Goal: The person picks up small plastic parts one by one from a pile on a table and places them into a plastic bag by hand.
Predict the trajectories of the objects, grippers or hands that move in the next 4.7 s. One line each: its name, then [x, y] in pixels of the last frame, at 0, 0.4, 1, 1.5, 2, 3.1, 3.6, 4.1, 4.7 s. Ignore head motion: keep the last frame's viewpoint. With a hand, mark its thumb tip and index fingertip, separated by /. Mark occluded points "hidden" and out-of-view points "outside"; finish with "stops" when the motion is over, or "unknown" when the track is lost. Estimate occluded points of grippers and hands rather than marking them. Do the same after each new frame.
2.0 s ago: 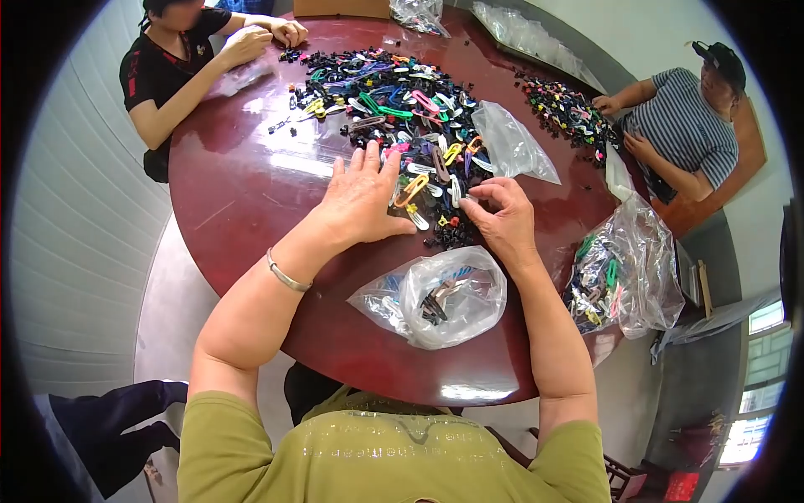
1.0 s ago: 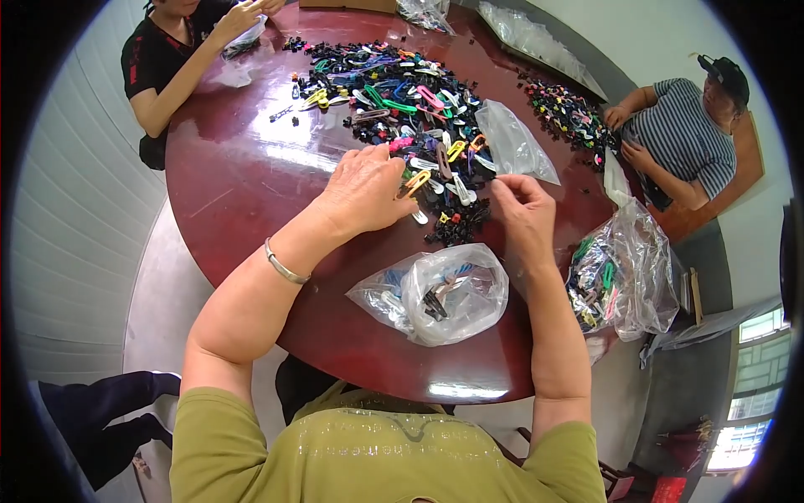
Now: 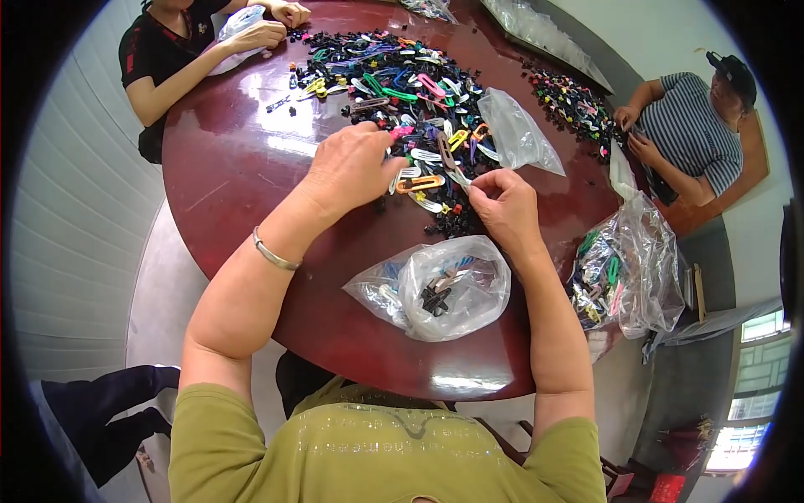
white snap hair clip: [460, 180] [482, 227] hidden hidden hidden hidden hidden hidden hidden
orange hair clip: [421, 184] [421, 184] [425, 191] [437, 191] [485, 229] [432, 298] stops
white snap hair clip: [427, 202] [427, 202] [427, 202] [427, 202] [427, 202] [435, 202] [447, 190] [433, 206] [448, 277]
left hand: [400, 163]/[384, 148] [382, 173]/[372, 170] [396, 164]/[391, 157] [398, 167]/[395, 163] [394, 165]/[390, 164] [387, 170]/[381, 166] [418, 170]/[421, 166] [427, 183]/[422, 190] [399, 170]/[396, 160]
right hand: [473, 190]/[477, 187] [501, 238]/[500, 234] [446, 196]/[453, 185] [455, 189]/[458, 187] [506, 218]/[510, 212] [454, 201]/[454, 198] [469, 194]/[469, 191] [454, 206]/[456, 201] [478, 195]/[478, 186]

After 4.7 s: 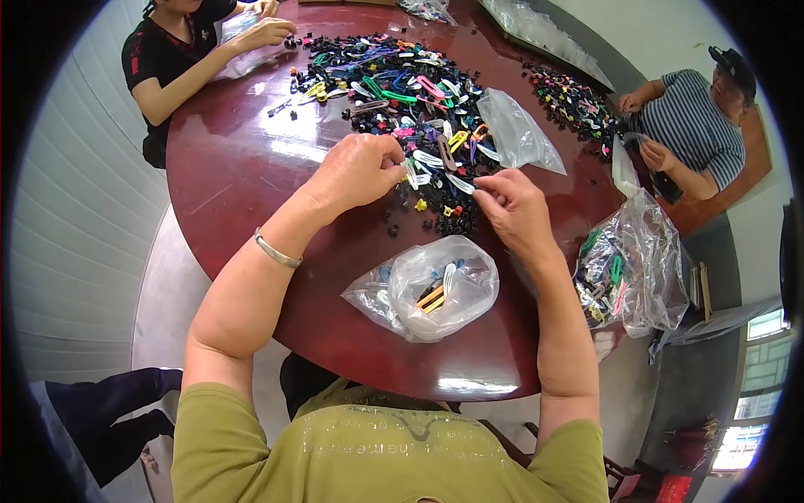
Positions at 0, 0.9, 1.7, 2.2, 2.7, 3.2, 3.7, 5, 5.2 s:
open clear plastic bag: [441, 288] [441, 288] [441, 288] [441, 288] [441, 288] [437, 290] [448, 295] [453, 308] [453, 308]
brown hair clip: [446, 153] [446, 153] [475, 209] [449, 267] stops
white snap hair clip: [421, 180] [421, 180] [421, 180] [421, 180] [424, 190] [458, 274] hidden hidden hidden
left hand: [399, 172]/[395, 162] [400, 173]/[401, 158] [395, 165]/[398, 152] [401, 174]/[404, 170] [408, 181]/[409, 177] [423, 253]/[388, 251] [412, 265]/[405, 258] [383, 168]/[387, 158] [382, 171]/[383, 167]
right hand: [478, 195]/[479, 186] [474, 190]/[472, 178] [509, 214]/[499, 206] [434, 199]/[431, 178] [437, 198]/[439, 188] [480, 265]/[481, 258] [489, 294]/[477, 239] [454, 197]/[457, 192] [463, 189]/[467, 184]

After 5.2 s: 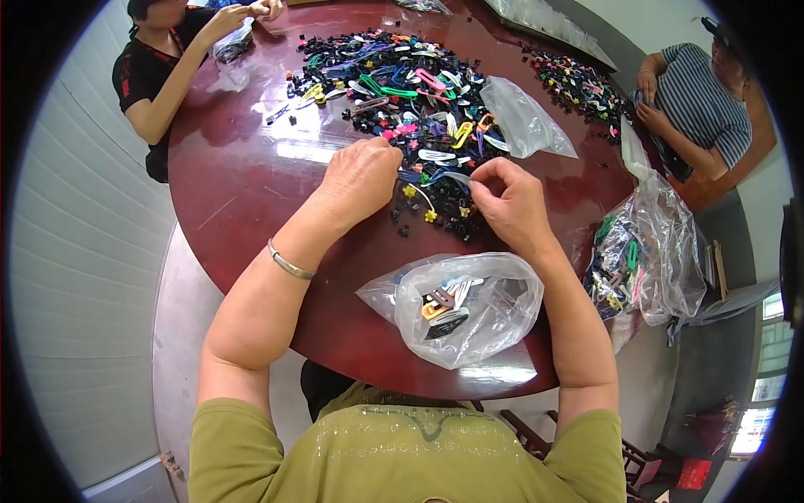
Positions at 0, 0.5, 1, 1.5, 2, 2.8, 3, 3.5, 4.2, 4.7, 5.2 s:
dark blue hair clip: hidden hidden hidden hidden hidden hidden hidden hidden [451, 174] [449, 174] [444, 304]
left hand: [388, 170]/[388, 166] [395, 177]/[390, 175] [400, 172]/[397, 170] [416, 170]/[410, 172] [437, 196]/[434, 196] [408, 183]/[411, 180] [409, 187]/[408, 186] [421, 173]/[420, 170] [432, 179]/[425, 169] [422, 174]/[418, 169] [423, 160]/[421, 163]
right hand: [472, 184]/[475, 177] [487, 207]/[488, 196] [456, 198]/[458, 193] [523, 250]/[521, 232] [465, 196]/[464, 188] [452, 200]/[450, 194] [437, 206]/[436, 199] [448, 186]/[453, 184] [475, 182]/[476, 174] [470, 173]/[472, 174] [513, 211]/[518, 211]

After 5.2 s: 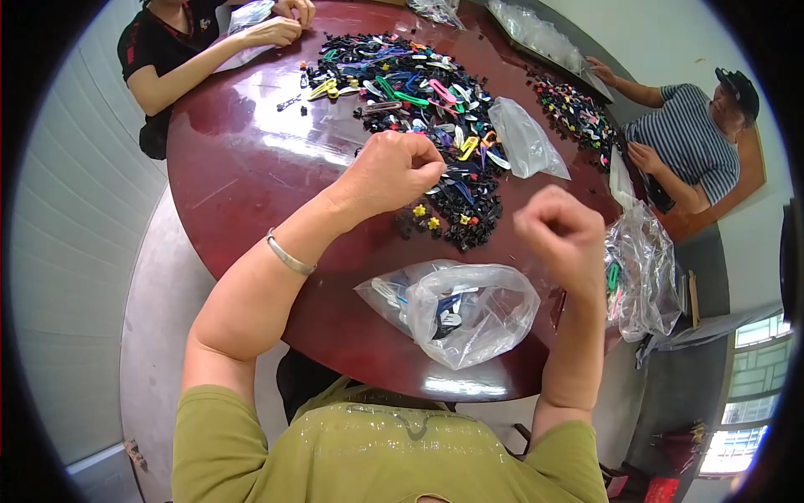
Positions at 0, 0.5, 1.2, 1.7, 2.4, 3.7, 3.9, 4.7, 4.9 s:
dark blue hair clip: [464, 192] [465, 188] [524, 216] [441, 318] [441, 318] hidden hidden hidden hidden
white snap hair clip: [445, 166] [445, 166] [445, 166] [445, 166] [501, 192] hidden hidden hidden hidden
black hair clip: hidden hidden hidden hidden hidden hidden hidden [481, 303] [439, 330]
left hand: [437, 168]/[433, 170] [456, 272]/[452, 271] [464, 261]/[450, 250] [415, 169]/[416, 158] [426, 179]/[426, 171] [426, 168]/[425, 168] [426, 171]/[426, 171] [425, 185]/[428, 175] [426, 190]/[428, 182]
right hand: [519, 224]/[523, 225] [472, 196]/[481, 196] [531, 234]/[541, 234] [469, 199]/[468, 186] [515, 210]/[515, 209] [512, 204]/[508, 205] [522, 282]/[518, 272] [516, 278]/[517, 270] [477, 199]/[476, 191]

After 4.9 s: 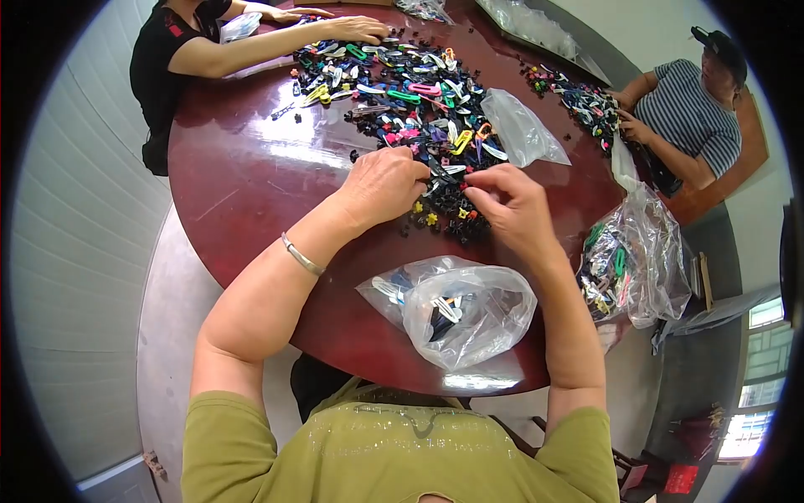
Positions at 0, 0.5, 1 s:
silver snap hair clip: [452, 170] [449, 177] [502, 251]
left hand: [421, 187]/[423, 179] [415, 181]/[415, 174] [420, 162]/[419, 141]
right hand: [472, 192]/[471, 184] [456, 188]/[460, 187] [521, 260]/[518, 250]

